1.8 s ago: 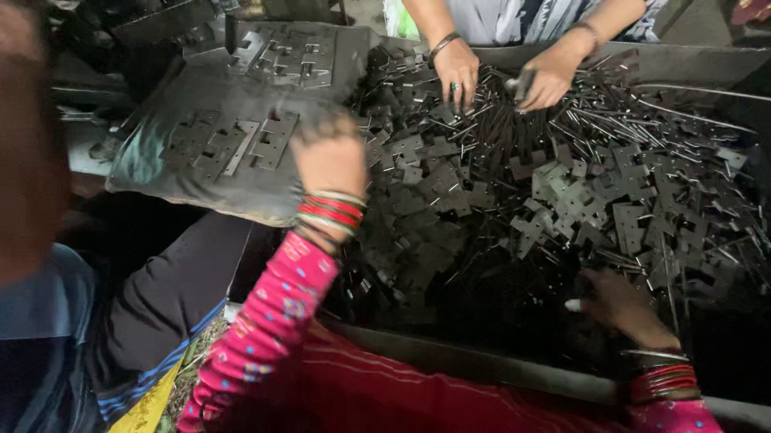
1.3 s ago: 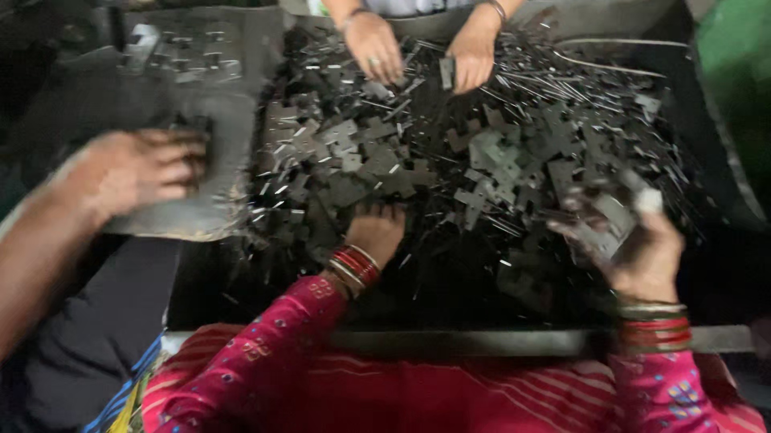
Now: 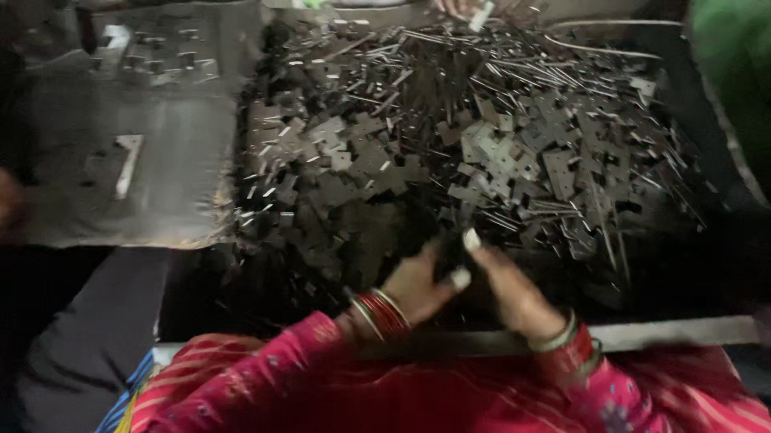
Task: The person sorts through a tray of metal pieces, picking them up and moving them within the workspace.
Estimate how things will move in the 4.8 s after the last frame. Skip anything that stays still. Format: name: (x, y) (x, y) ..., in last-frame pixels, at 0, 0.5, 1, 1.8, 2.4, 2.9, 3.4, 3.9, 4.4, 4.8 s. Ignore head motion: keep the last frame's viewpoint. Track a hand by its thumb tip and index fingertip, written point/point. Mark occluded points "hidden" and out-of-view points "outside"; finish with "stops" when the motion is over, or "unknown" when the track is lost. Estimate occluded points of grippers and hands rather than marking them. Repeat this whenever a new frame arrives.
steel hinge leaf: (447, 255) (265, 99) (158, 133) (158, 133) (158, 133) hidden hidden hidden hidden hidden
steel hinge leaf: (459, 253) (274, 100) (171, 134) (171, 134) (171, 134) hidden hidden hidden hidden hidden
steel hinge leaf: hidden hidden hidden hidden (404, 214) (402, 215) (129, 121) (137, 154) stops
steel hinge leaf: hidden hidden hidden hidden hidden hidden hidden hidden (659, 243) (509, 257)
left hand: (454, 274)/(439, 251) (245, 129)/(245, 116) (271, 140)/(265, 130) (402, 266)/(398, 219) (386, 200)/(376, 193) (392, 229)/(393, 200) (155, 137)/(148, 135) (362, 230)/(359, 222) (355, 218)/(354, 210) (398, 236)/(393, 192)
right hand: (484, 251)/(480, 246) (509, 292)/(514, 254) (500, 292)/(501, 258) (496, 277)/(474, 250) (529, 217)/(507, 209) (471, 273)/(488, 253) (495, 284)/(527, 281) (534, 272)/(552, 257) (691, 211)/(664, 203) (510, 265)/(497, 243)

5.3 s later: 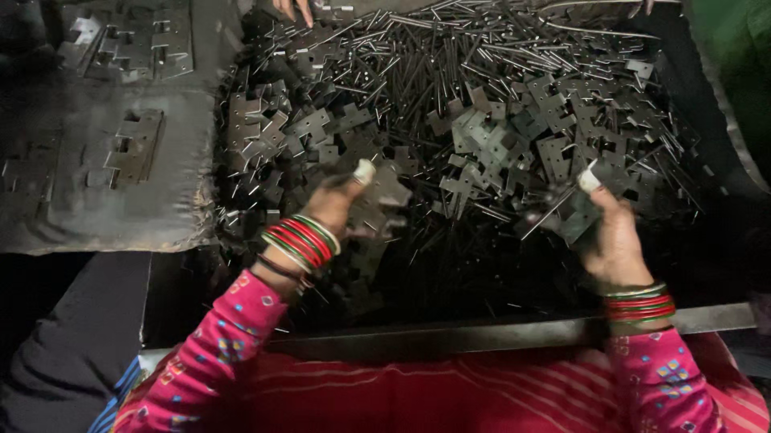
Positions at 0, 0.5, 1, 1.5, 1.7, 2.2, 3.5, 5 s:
steel hinge leaf: (379, 200) (426, 224) (153, 131) (143, 149) (143, 149) (143, 149) hidden hidden
steel hinge leaf: (577, 212) (436, 227) (162, 131) (153, 152) (153, 152) (153, 152) hidden hidden
steel hinge leaf: hidden hidden hidden hidden hidden (368, 187) (373, 179) (141, 143)
left hand: (364, 166)/(376, 180) (419, 244)/(422, 223) (154, 135)/(135, 122) (382, 255)/(373, 241) (384, 257)/(375, 227) (377, 200)/(378, 174) (360, 186)/(364, 165) (373, 221)/(373, 213)
right hand: (578, 190)/(584, 185) (460, 255)/(457, 233) (519, 248)/(540, 235) (524, 255)/(538, 224) (529, 233)/(525, 209) (473, 261)/(480, 248) (486, 233)/(504, 213) (507, 261)/(536, 243)

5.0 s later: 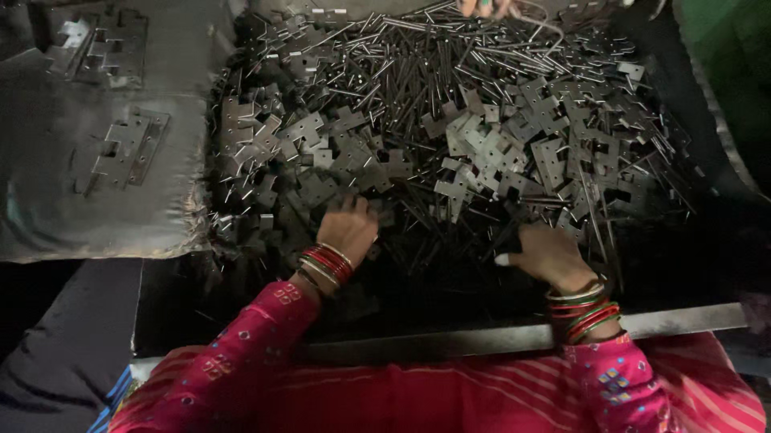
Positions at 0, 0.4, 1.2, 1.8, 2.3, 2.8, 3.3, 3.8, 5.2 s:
steel hinge leaf: hidden hidden (394, 206) (385, 200) (355, 176) (84, 139) (77, 155) (77, 155) hidden
steel hinge leaf: hidden hidden hidden hidden hidden hidden (526, 237) hidden (294, 145)
left hand: (365, 224)/(364, 215) (370, 220)/(366, 213) (387, 202)/(390, 192) (377, 187)/(381, 181) (348, 207)/(342, 194) (62, 139)/(54, 132) (362, 212)/(355, 211) (372, 221)/(373, 215) (301, 171)/(301, 162)
right hand: (498, 264)/(527, 246) (485, 263)/(495, 218) (456, 256)/(444, 236) (489, 208)/(467, 212) (461, 243)/(472, 227) (483, 262)/(511, 239) (528, 222)/(520, 203) (482, 272)/(493, 267) (444, 234)/(451, 202)

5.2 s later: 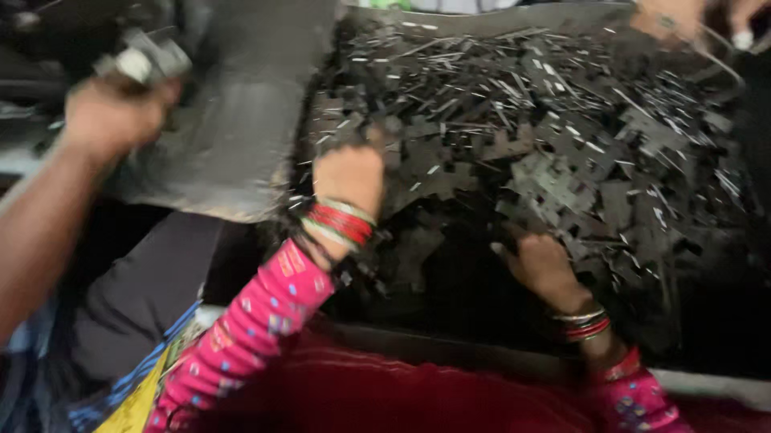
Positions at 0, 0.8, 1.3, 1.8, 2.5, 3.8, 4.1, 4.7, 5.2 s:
steel hinge leaf: (365, 136) (219, 101) hidden hidden hidden hidden hidden hidden hidden
steel hinge leaf: hidden hidden hidden (426, 186) (386, 143) (233, 118) (233, 118) hidden hidden
steel hinge leaf: hidden hidden hidden hidden hidden (417, 160) (420, 131) (471, 202) (244, 94)
left hand: (367, 162)/(368, 153) (424, 236)/(416, 233) (437, 229)/(421, 185) (412, 165)/(427, 168) (366, 169)/(367, 158) (398, 141)/(400, 129) (398, 169)/(414, 131) (464, 224)/(452, 220) (256, 110)/(254, 109)
right hand: (493, 244)/(505, 214) (530, 235)/(539, 213) (616, 207)/(605, 196) (548, 232)/(549, 213) (521, 204)/(542, 180) (556, 200)/(560, 198) (580, 200)/(573, 186) (499, 217)/(499, 204) (536, 196)/(551, 174)

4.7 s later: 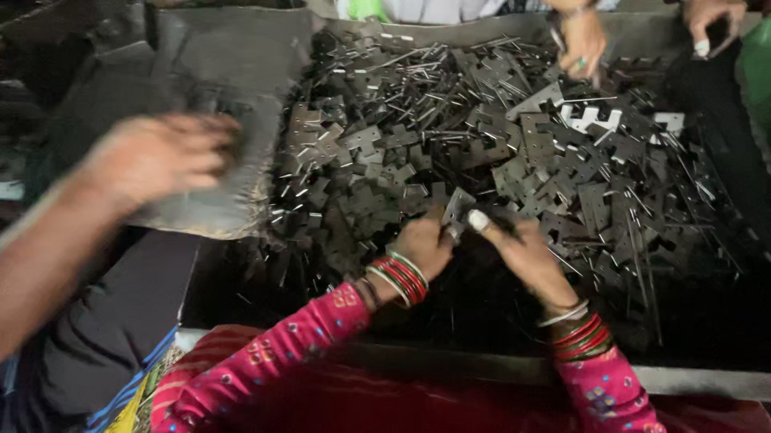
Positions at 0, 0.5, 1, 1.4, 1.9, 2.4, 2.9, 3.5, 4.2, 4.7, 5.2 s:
steel hinge leaf: (457, 210) (233, 118) (204, 139) (204, 139) hidden hidden hidden hidden hidden hidden hidden
steel hinge leaf: hidden hidden (555, 182) (532, 204) (458, 203) (473, 208) (197, 115) hidden hidden hidden hidden
steel hinge leaf: hidden (438, 199) (438, 199) (438, 199) (421, 154) (466, 210) (189, 118) hidden hidden hidden hidden
steel hinge leaf: hidden hidden hidden hidden hidden hidden hidden (380, 170) (382, 185) (435, 210) (218, 108)
left hand: (453, 233)/(441, 229) (245, 132)/(243, 132) (398, 193)/(410, 174) (425, 208)/(433, 193) (408, 152)/(415, 151) (477, 237)/(464, 202) (223, 127)/(216, 118) (386, 206)/(392, 184) (371, 147)/(372, 153) (436, 232)/(428, 214) (238, 113)/(211, 83)
right hand: (486, 224)/(486, 212) (521, 203)/(534, 181) (566, 184)/(573, 173) (539, 197)/(528, 178) (458, 220)/(453, 203) (496, 195)/(474, 196) (499, 200)/(513, 184) (570, 174)/(565, 169) (533, 185)/(536, 177) (463, 213)/(452, 208) (515, 218)/(532, 206)

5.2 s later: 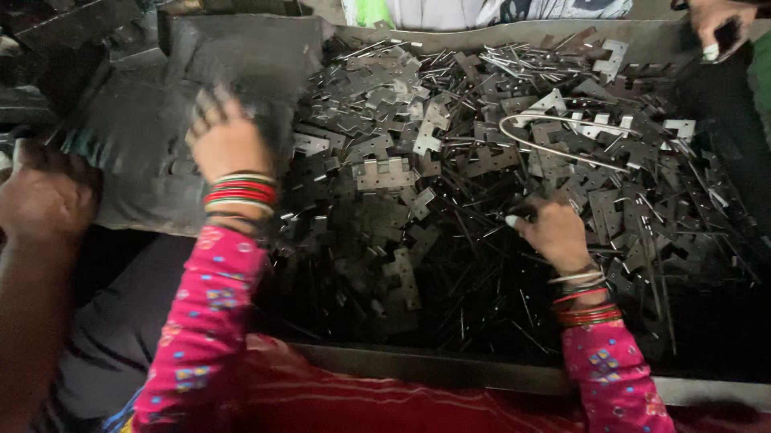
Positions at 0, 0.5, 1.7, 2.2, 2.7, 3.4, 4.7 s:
steel hinge leaf: (222, 114) (215, 144) hidden hidden hidden hidden hidden
steel hinge leaf: (385, 174) (385, 174) (399, 168) (220, 111) (218, 142) stops
steel hinge leaf: hidden hidden hidden hidden hidden (399, 180) (189, 141)
steel hinge leaf: hidden hidden hidden hidden (532, 206) (514, 220) (199, 142)
left hand: (242, 119)/(216, 89) (392, 186)/(400, 161) (390, 179)/(384, 159) (280, 115)/(246, 82) (378, 187)/(380, 171) (393, 164)/(392, 160) (391, 196)/(388, 197)
right hand: (515, 224)/(531, 213) (531, 192)/(525, 191) (487, 227)/(512, 219) (499, 223)/(505, 213) (514, 204)/(519, 202) (510, 201)/(502, 197) (548, 202)/(529, 197)

